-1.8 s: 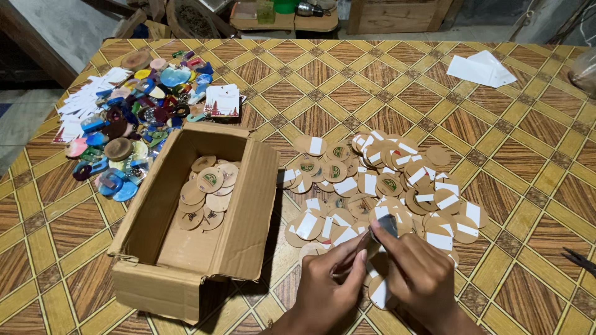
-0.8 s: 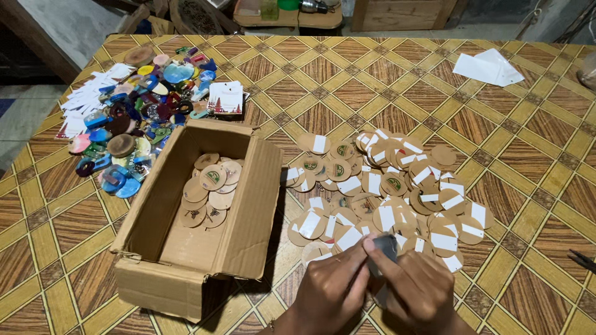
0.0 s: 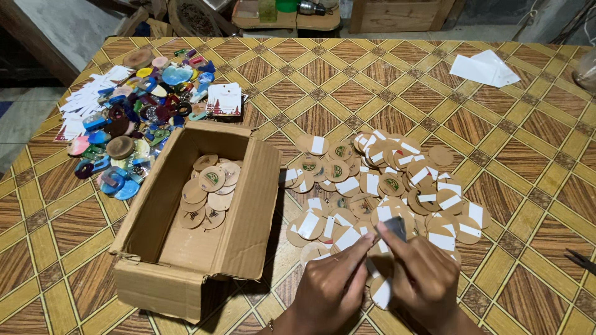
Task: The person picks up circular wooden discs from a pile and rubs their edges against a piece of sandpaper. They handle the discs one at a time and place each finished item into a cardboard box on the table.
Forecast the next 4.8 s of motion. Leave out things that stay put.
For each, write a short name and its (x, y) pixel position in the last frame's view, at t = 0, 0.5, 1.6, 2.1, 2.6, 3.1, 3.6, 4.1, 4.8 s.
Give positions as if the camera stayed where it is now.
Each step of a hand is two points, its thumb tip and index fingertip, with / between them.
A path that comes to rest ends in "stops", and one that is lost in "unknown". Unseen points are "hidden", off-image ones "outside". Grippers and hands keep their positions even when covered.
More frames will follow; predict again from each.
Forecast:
round wooden disc with green logo and white strip: (353, 274) (348, 273) (366, 235) (360, 234) (358, 237) (355, 232) (357, 234) (355, 233) (358, 239)
folded dark gray sandpaper: (394, 230) (415, 202) (399, 231) (391, 233) (384, 232) stops
left hand: (360, 261)/(367, 235) (363, 261)/(373, 238) (361, 245)/(356, 230) (356, 240)/(352, 238) (356, 242)/(345, 243) (356, 240)/(342, 242) (360, 244)/(342, 249) (357, 242)/(343, 249) (364, 248)/(349, 260)
right hand: (383, 247)/(385, 229) (413, 221)/(407, 198) (407, 237)/(382, 214) (390, 251)/(380, 223) (382, 255)/(378, 225) stops

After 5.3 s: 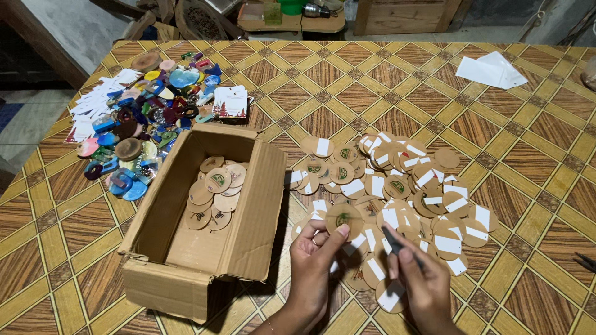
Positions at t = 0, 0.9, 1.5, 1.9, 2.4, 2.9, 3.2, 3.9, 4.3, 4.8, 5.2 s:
round wooden disc with green logo and white strip: (344, 221) (350, 263) (349, 264) (355, 262) (350, 273) (371, 245) (364, 242) (365, 236) (375, 250) stops
folded dark gray sandpaper: (395, 242) (376, 244) (373, 242) (381, 233) (371, 252) (392, 239) (402, 232) (398, 236) (394, 237) (392, 239) (390, 241)
left hand: (344, 228)/(338, 230) (362, 251)/(369, 258) (362, 250)/(352, 273) (368, 252)/(372, 259) (363, 256)/(362, 273) (373, 250)/(379, 240) (362, 237)/(365, 225) (363, 241)/(362, 214) (375, 253)/(376, 248) stops
right hand: (402, 254)/(390, 228) (382, 260)/(367, 239) (391, 261)/(363, 237) (384, 252)/(370, 228) (382, 269)/(357, 247) (391, 240)/(377, 226) (406, 237)/(388, 218) (401, 239)/(381, 220) (401, 238)/(378, 229) (400, 240)/(378, 232) (399, 242)/(381, 252)

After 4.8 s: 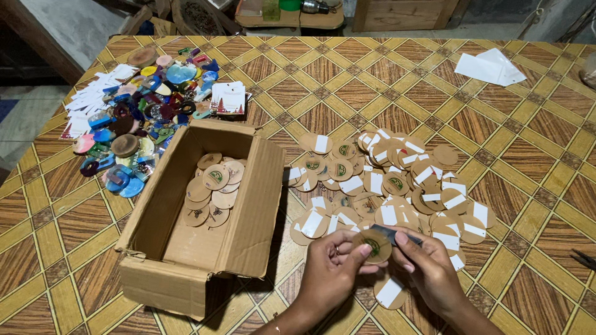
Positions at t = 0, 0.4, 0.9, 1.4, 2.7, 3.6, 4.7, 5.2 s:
round wooden disc with green logo and white strip: (372, 247) (372, 249) (363, 240) (356, 235) (369, 248) (372, 247) (352, 223) (355, 225)
folded dark gray sandpaper: (390, 234) (389, 237) (389, 237) (388, 242) (397, 255) (405, 219) (375, 235) (376, 234)
left hand: (370, 247)/(372, 244) (370, 249)/(372, 247) (363, 241)/(364, 238) (355, 235)/(358, 234) (361, 250)/(368, 242) (360, 252)/(369, 248) (345, 220)/(353, 203) (347, 225)/(356, 208)
right hand: (399, 236)/(376, 228) (397, 237)/(379, 247) (395, 240)/(373, 232) (389, 248)/(377, 230) (407, 269)/(395, 253) (419, 224)/(396, 206) (379, 253)/(366, 233) (380, 255)/(373, 231)

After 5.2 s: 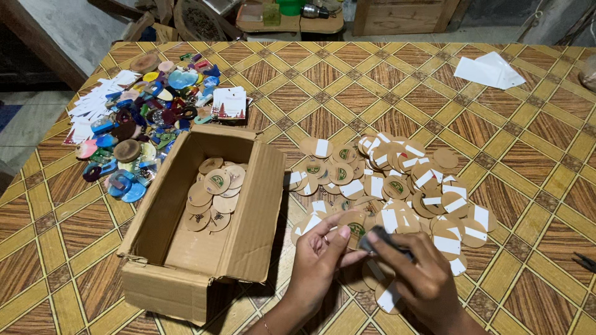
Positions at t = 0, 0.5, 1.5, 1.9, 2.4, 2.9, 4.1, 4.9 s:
round wooden disc with green logo and white strip: (356, 230) (356, 231) (356, 232) (357, 232) (351, 233) (363, 244) (353, 242) (355, 239)
folded dark gray sandpaper: (377, 239) (382, 236) (377, 244) (386, 250) (392, 232) (393, 242) (377, 244) (383, 236)
left hand: (348, 230)/(356, 212) (349, 231)/(354, 212) (349, 231)/(354, 214) (349, 232)/(353, 215) (348, 230)/(355, 225) (363, 241)/(372, 233) (353, 235)/(357, 225) (353, 231)/(358, 225)
right hand: (382, 260)/(374, 236) (378, 261)/(373, 232) (383, 268)/(369, 243) (384, 259)/(382, 245) (407, 231)/(397, 240) (393, 244)/(396, 243) (378, 264)/(375, 247) (380, 256)/(382, 235)

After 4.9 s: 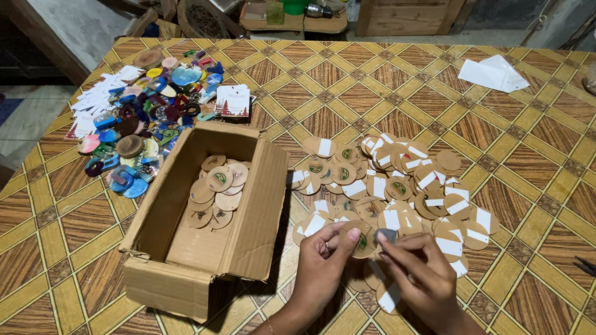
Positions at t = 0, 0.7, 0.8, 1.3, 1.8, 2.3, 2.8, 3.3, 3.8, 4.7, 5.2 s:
round wooden disc with green logo and white strip: (358, 239) (365, 241) (371, 246) (372, 250) (366, 247) (369, 252) (363, 247) (364, 249) (361, 240) (367, 243) (366, 247)
left hand: (356, 232)/(361, 225) (363, 239)/(362, 237) (370, 246)/(363, 235) (373, 250)/(370, 238) (366, 245)/(363, 234) (369, 249)/(364, 239) (363, 244)/(356, 240) (365, 247)/(356, 244) (359, 239)/(352, 242) (367, 245)/(361, 233) (369, 249)/(351, 247)
right hand: (382, 256)/(385, 236) (399, 250)/(394, 233) (400, 251)/(395, 232) (397, 252)/(390, 236) (396, 251)/(389, 238) (394, 252)/(385, 236) (393, 255)/(384, 231) (392, 253)/(383, 229) (387, 251)/(382, 224) (395, 249)/(391, 228) (391, 250)/(388, 224)

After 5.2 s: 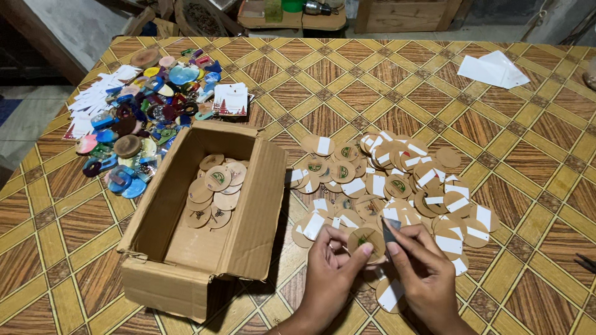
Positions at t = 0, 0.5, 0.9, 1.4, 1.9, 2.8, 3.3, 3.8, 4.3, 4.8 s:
round wooden disc with green logo and white strip: (366, 245) (364, 243) (361, 242) (358, 235) (369, 259) (376, 274) (375, 275) (380, 279) (254, 198) (200, 206)
folded dark gray sandpaper: (391, 233) (390, 232) (385, 235) (371, 261) (402, 251) (392, 305) (408, 277) (406, 260) (399, 214) (401, 215)
left hand: (368, 247)/(350, 245) (367, 248)/(353, 244) (366, 247)/(347, 248) (362, 241)/(340, 246) (358, 263)/(361, 266) (355, 271)/(367, 282) (361, 270)/(367, 285) (367, 277)/(371, 291) (273, 191)/(279, 179) (185, 165)/(187, 153)
right hand: (390, 248)/(388, 221) (390, 248)/(386, 223) (385, 253)/(379, 226) (369, 265)/(359, 263) (404, 262)/(401, 250) (375, 311)/(400, 315) (402, 294)/(397, 274) (414, 274)/(402, 260) (405, 232)/(398, 212) (406, 233)/(398, 213)

